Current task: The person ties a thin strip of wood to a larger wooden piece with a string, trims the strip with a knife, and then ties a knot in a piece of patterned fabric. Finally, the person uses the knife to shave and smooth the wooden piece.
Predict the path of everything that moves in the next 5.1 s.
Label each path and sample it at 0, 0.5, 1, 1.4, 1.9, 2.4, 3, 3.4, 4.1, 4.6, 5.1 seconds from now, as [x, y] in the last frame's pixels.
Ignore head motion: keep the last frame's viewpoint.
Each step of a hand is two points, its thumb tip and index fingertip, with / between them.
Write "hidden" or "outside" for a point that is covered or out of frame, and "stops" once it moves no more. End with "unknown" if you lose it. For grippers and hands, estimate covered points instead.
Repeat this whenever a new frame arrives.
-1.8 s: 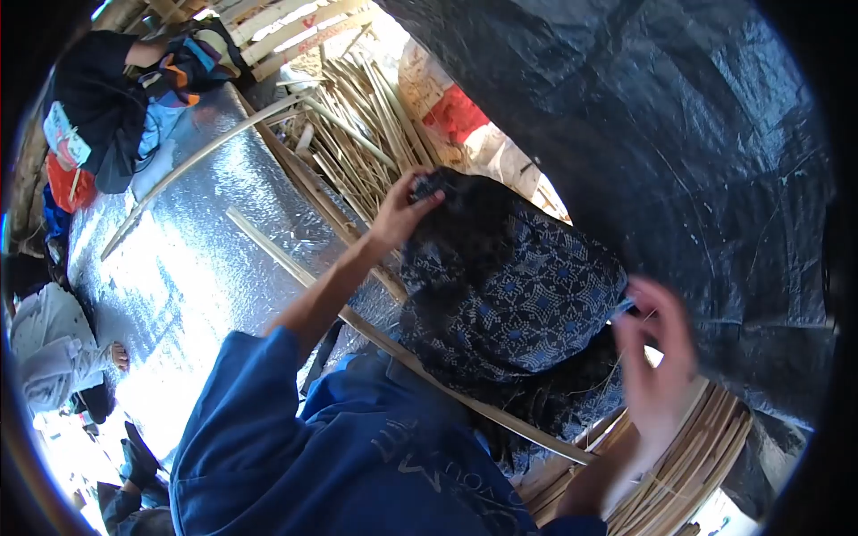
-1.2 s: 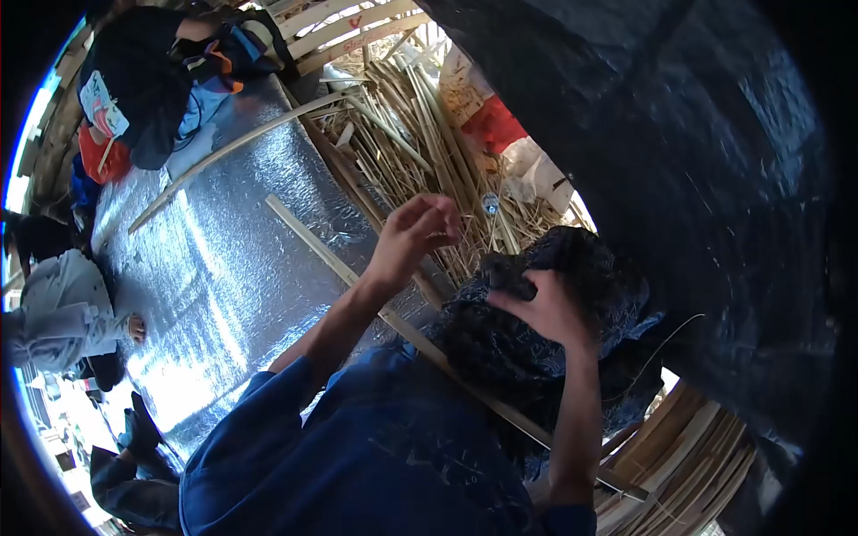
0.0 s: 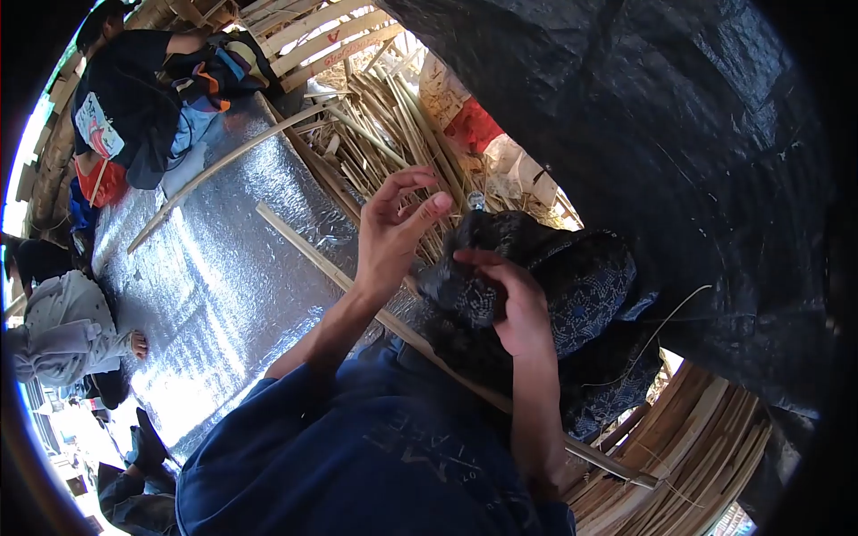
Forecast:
dark blue patterned fabric: [552, 295] [519, 298] [562, 288] [562, 287] [565, 289] [573, 288] [533, 293] [577, 291] [573, 284] stops
left hand: [446, 199]/[432, 182] [452, 196]/[443, 184] [470, 208]/[465, 190] [468, 233]/[476, 190] [466, 248]/[480, 178] [475, 252]/[488, 177] [496, 230]/[496, 200] [492, 216]/[497, 214] [490, 222]/[498, 217] [479, 228]/[490, 224] [489, 237]/[496, 235]
right hand: [496, 261]/[473, 240] [519, 281]/[515, 295] [488, 254]/[487, 238] [464, 250]/[479, 226] [460, 259]/[466, 238] [478, 261]/[477, 238] [531, 263]/[534, 233] [493, 275]/[502, 246] [485, 279]/[488, 251] [487, 284]/[491, 254] [495, 294]/[496, 268]

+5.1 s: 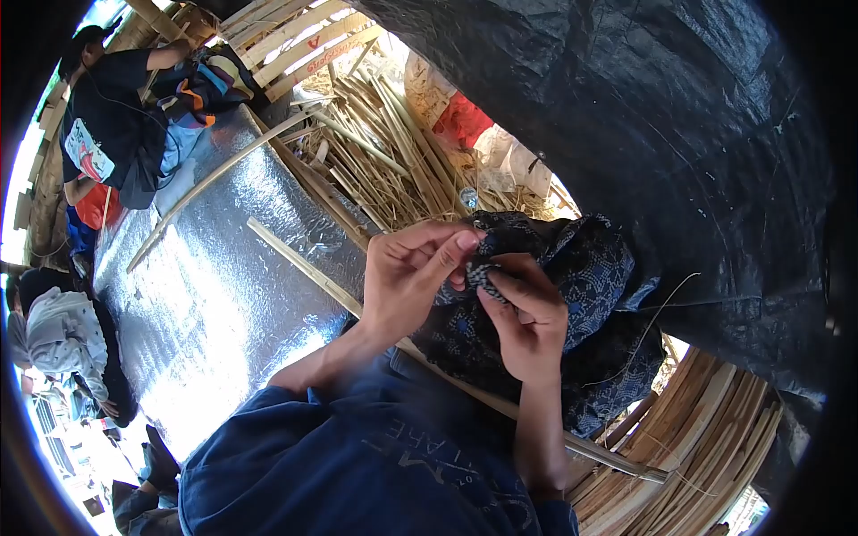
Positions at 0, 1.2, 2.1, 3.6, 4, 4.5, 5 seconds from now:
dark blue patterned fabric: [556, 275] [514, 293] stops
left hand: [466, 237]/[475, 234] [477, 251]/[485, 240] [493, 273]/[495, 243] [439, 209]/[466, 216] [457, 219]/[485, 229] [476, 239]/[496, 244] [478, 231]/[500, 231]
right hand: [478, 295]/[476, 269] [511, 293]/[527, 271] [479, 305]/[494, 286] [525, 275]/[518, 256] [531, 235]/[530, 255] [489, 281]/[488, 248] [512, 205]/[523, 186]

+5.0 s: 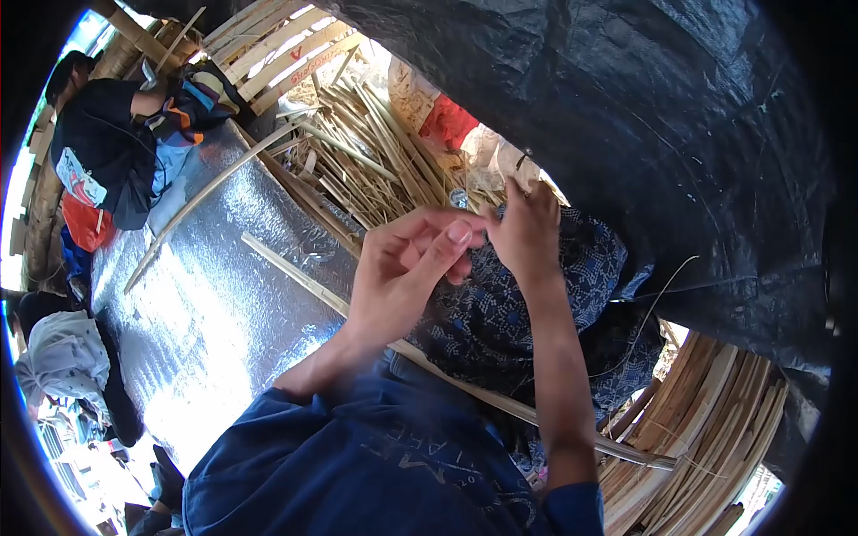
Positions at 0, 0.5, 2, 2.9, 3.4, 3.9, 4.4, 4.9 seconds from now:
dark blue patterned fabric: [509, 292] [492, 265] [541, 233] [551, 233] [559, 234] [522, 284] [552, 236] [539, 275]
left hand: [463, 232]/[486, 230] [455, 189]/[465, 192] [485, 217]/[489, 203] [496, 239]/[502, 219] [504, 242]/[511, 224] [501, 247]/[508, 226] [499, 244]/[504, 225] [509, 218]/[502, 174]
right hand: [499, 203]/[510, 183] [505, 215]/[506, 212] [507, 262]/[514, 243] [498, 260]/[519, 245] [506, 269]/[524, 253] [530, 267]/[539, 250] [503, 266]/[522, 253] [573, 232]/[593, 217]

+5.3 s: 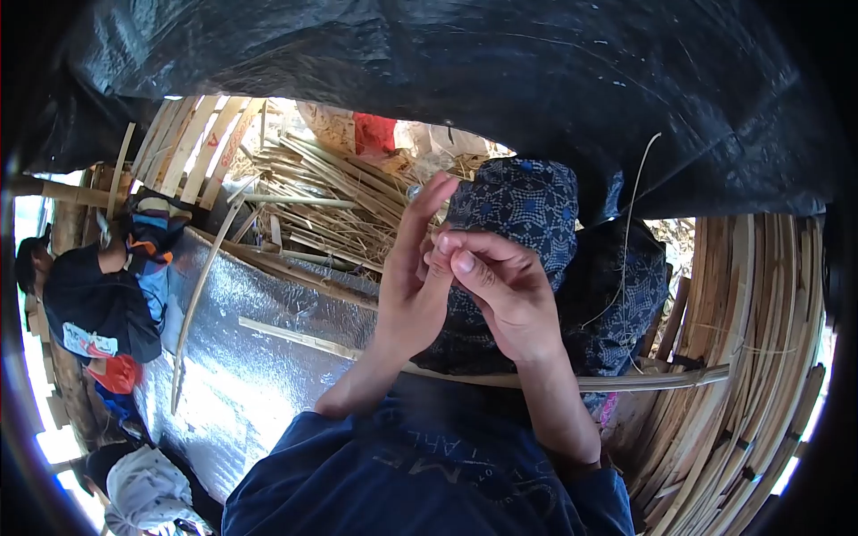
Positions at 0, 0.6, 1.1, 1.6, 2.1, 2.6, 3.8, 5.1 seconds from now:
dark blue patterned fabric: [509, 225] [509, 225] [473, 271] [354, 222] [482, 239] [520, 219] [512, 223] [525, 218]
left hand: [456, 240]/[445, 181] [416, 198]/[419, 197] [451, 221]/[450, 215] [410, 197]/[424, 190] [440, 218]/[448, 217] [446, 230]/[456, 222] [458, 235]/[463, 232] [468, 249]/[474, 247]
right hand: [458, 259]/[438, 235] [457, 210]/[460, 200] [455, 199]/[455, 201] [415, 182]/[422, 158] [464, 238]/[468, 220] [470, 243]/[475, 225] [481, 257]/[486, 245] [476, 265]/[485, 250]

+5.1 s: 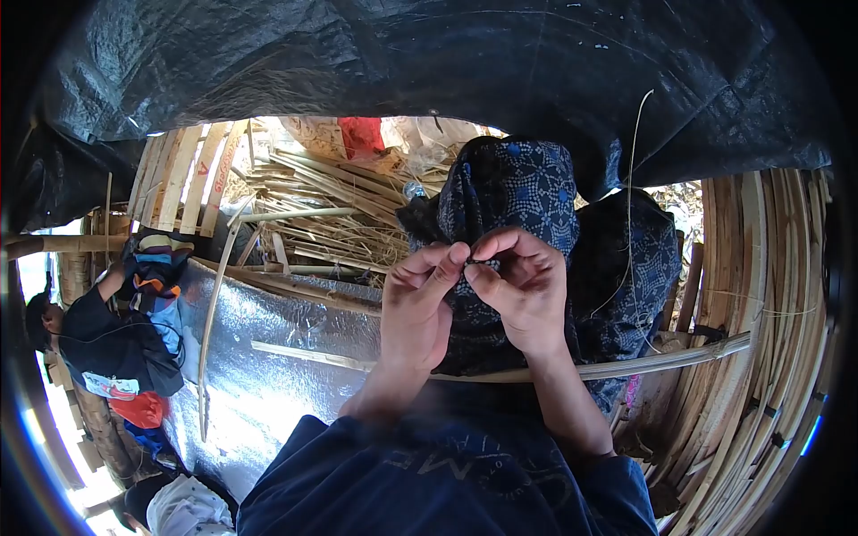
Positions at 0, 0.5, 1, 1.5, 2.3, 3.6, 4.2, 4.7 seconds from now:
right hand: [467, 271]/[474, 254] [471, 272]/[476, 254] [476, 277]/[483, 260] [472, 274]/[480, 260] [476, 277]/[477, 261] [473, 287]/[478, 275] [473, 281]/[476, 267] [474, 274]/[477, 261]

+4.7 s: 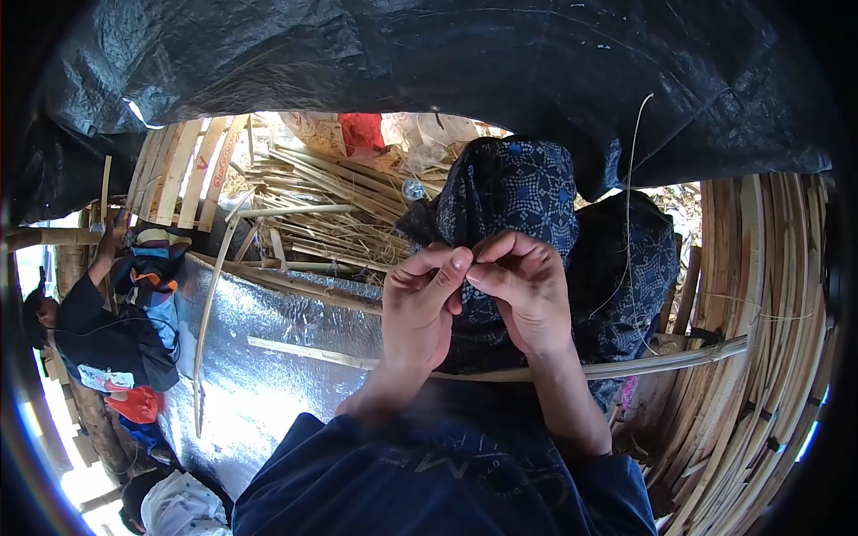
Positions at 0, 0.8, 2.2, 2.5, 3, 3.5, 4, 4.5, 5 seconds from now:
left hand: [457, 260]/[465, 255] [452, 256]/[460, 251] [448, 252]/[454, 248] [451, 253]/[457, 250] [444, 248]/[445, 249] [445, 256]/[443, 244] [438, 249]/[434, 237] [438, 248]/[428, 238] [440, 252]/[436, 244]
right hand: [474, 271]/[477, 257] [469, 276]/[472, 262] [461, 285]/[463, 268] [462, 286]/[465, 273] [470, 286]/[473, 273] [452, 282]/[454, 269] [463, 286]/[466, 273] [475, 278]/[479, 263] [459, 280]/[459, 266]

